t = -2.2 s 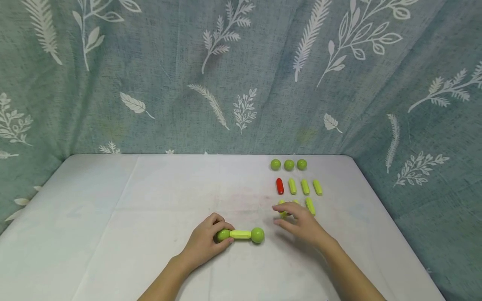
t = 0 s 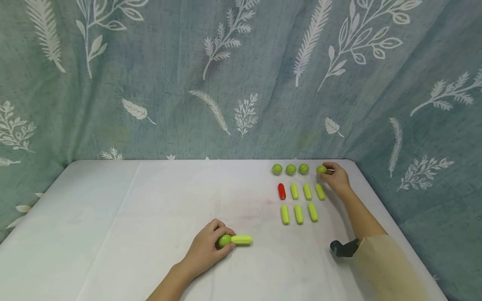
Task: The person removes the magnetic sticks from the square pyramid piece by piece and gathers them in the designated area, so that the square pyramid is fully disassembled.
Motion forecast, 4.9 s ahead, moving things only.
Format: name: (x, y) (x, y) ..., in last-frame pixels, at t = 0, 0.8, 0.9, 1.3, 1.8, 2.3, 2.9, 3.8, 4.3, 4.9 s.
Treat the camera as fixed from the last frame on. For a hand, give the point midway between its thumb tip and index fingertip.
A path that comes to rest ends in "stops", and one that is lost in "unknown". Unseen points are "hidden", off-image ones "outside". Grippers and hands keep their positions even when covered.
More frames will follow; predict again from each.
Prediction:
lime green magnetic stick: (242, 240) (242, 240) (242, 240) (242, 240) (242, 240) (242, 242) (246, 240) (269, 235) (304, 230) (331, 217)
green magnetic ball: (224, 241) (225, 242) (225, 242) (224, 241) (224, 238) (225, 238) (229, 240) (222, 229) (239, 219) (249, 194)
left hand: (227, 240) (227, 241) (227, 241) (227, 240) (226, 239) (223, 238) (224, 242) (217, 229) (233, 218) (242, 192)
right hand: (312, 169) (309, 168) (310, 168) (313, 172) (311, 181) (284, 203) (238, 236) (254, 228) (289, 222) (320, 208)

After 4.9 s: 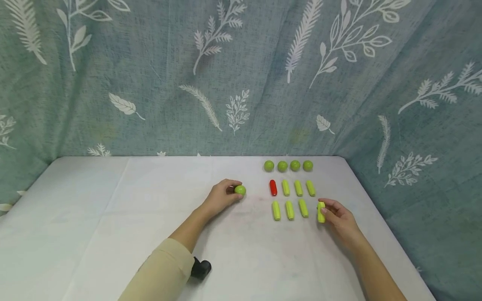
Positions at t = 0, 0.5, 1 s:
green magnetic ball: (240, 191) (251, 173) (255, 164)
left hand: (233, 189) (243, 172) (247, 162)

